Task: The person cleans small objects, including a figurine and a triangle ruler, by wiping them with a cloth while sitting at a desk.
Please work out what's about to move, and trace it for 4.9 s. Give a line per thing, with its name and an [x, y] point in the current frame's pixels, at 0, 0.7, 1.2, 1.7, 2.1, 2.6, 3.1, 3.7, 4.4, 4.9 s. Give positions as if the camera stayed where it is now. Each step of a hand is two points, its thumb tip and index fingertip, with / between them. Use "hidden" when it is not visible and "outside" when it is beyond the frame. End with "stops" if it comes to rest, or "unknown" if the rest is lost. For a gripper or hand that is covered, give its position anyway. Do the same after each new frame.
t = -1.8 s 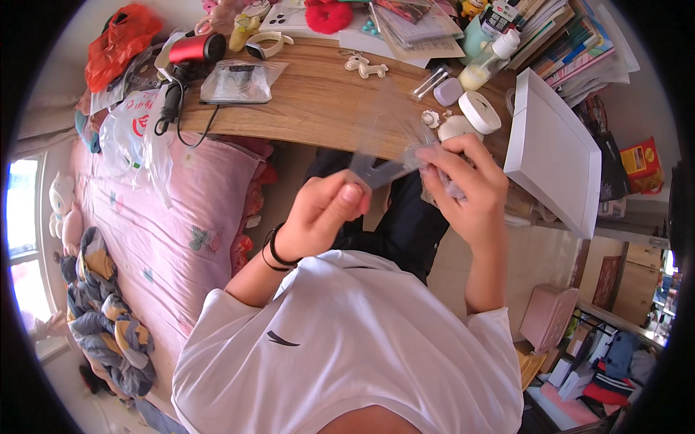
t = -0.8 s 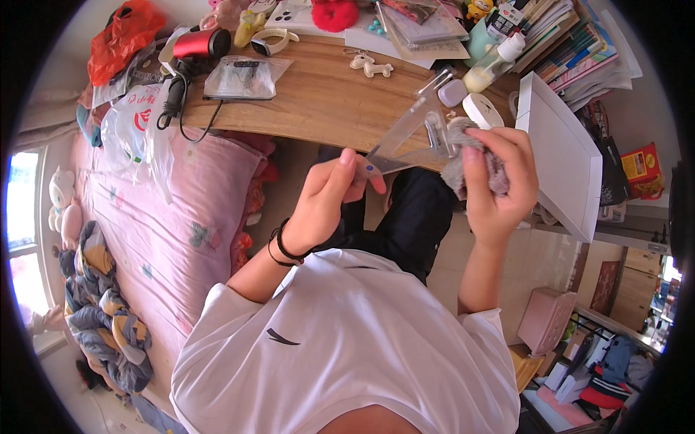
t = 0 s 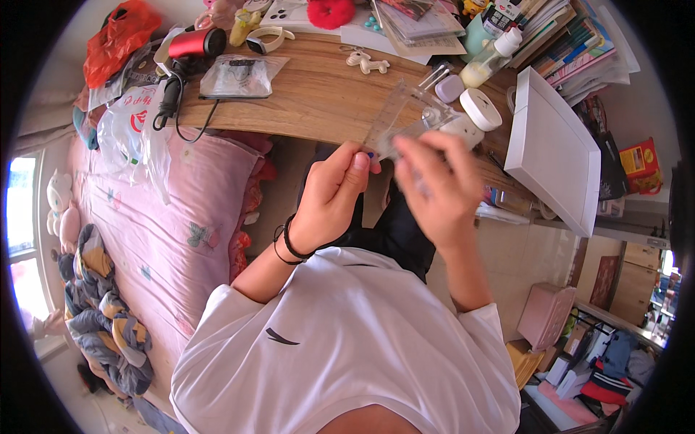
clear plastic triangle ruler: [402, 119] [403, 120] [390, 115] [394, 122] [400, 121] [400, 119] [404, 119] [408, 123] [412, 134] [410, 126]
gray fluffy cloth: [410, 161] [489, 135] [432, 112] [426, 125] [453, 130] [433, 141] [460, 136] [438, 134] [441, 139] [422, 142]
left hand: [361, 152]/[371, 165] [361, 154]/[372, 172] [353, 148]/[368, 164] [364, 156]/[376, 168] [362, 154]/[373, 167] [362, 154]/[373, 165] [363, 154]/[375, 167] [381, 158]/[384, 164] [391, 167]/[394, 165] [382, 158]/[384, 166]
right hand: [405, 153]/[406, 134] [509, 121]/[512, 102] [444, 141]/[454, 83] [414, 136]/[422, 99] [440, 121]/[447, 101] [428, 139]/[429, 117] [442, 129]/[450, 109] [425, 117]/[434, 99] [425, 112]/[437, 95] [423, 127]/[427, 103]

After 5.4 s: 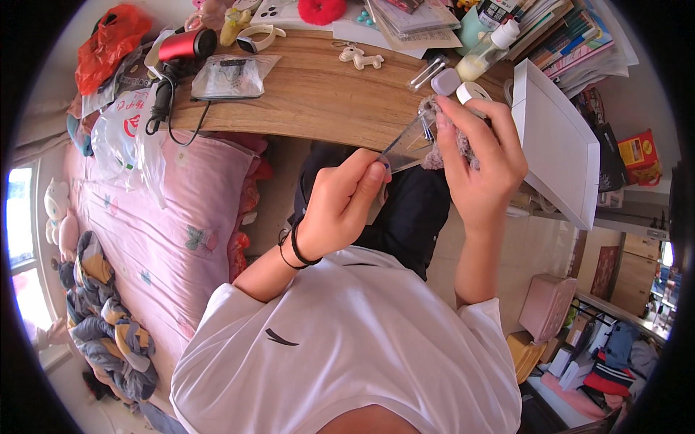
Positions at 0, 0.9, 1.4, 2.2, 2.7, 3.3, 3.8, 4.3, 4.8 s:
clear plastic triangle ruler: [417, 136] [416, 112] [404, 120] [400, 134] [391, 129] [394, 142] [399, 149] [393, 139] [391, 141]
gray fluffy cloth: [452, 141] [406, 184] [414, 175] [429, 170] [399, 195] [410, 187] [410, 189] [398, 200] [412, 180]
left hand: [382, 163]/[377, 173] [374, 151]/[385, 158] [378, 166]/[397, 161] [381, 146]/[396, 162] [375, 141]/[389, 151] [377, 155]/[390, 166] [378, 158]/[392, 166] [374, 157]/[386, 164] [375, 155]/[388, 161]
right hand: [434, 129]/[437, 102] [394, 165]/[394, 143] [405, 161]/[400, 143] [413, 158]/[411, 141] [387, 205]/[379, 194] [398, 189]/[392, 177] [401, 192]/[395, 178] [388, 202]/[382, 189] [397, 183]/[396, 171]

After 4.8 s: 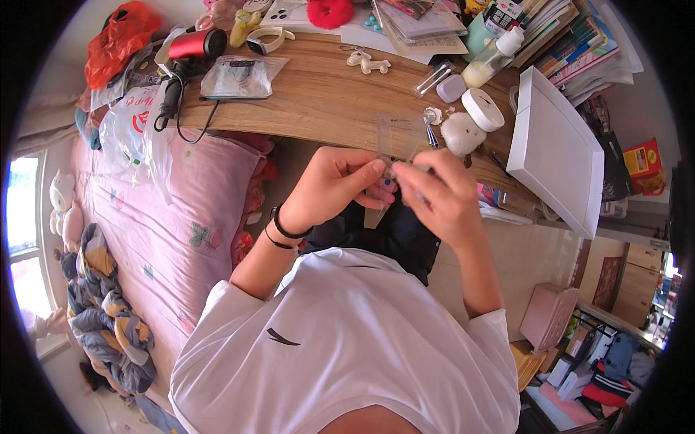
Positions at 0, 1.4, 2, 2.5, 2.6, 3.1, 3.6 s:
clear plastic triangle ruler: [395, 145] [394, 159] [396, 169] [412, 179] [407, 177] [455, 191] [552, 136]
gray fluffy cloth: [415, 184] [431, 201] [438, 203] [443, 214] [442, 209] [494, 233] [574, 159]
left hand: [380, 158]/[392, 165] [380, 163]/[383, 159] [393, 171]/[402, 154] [397, 157]/[427, 162] [396, 158]/[420, 161] [458, 188]/[467, 174] [417, 155]/[432, 150]
right hand: [401, 187]/[399, 175] [416, 185]/[423, 179] [417, 182]/[426, 172] [429, 197]/[438, 190] [430, 198]/[441, 186] [488, 206]/[491, 202] [565, 132]/[565, 138]

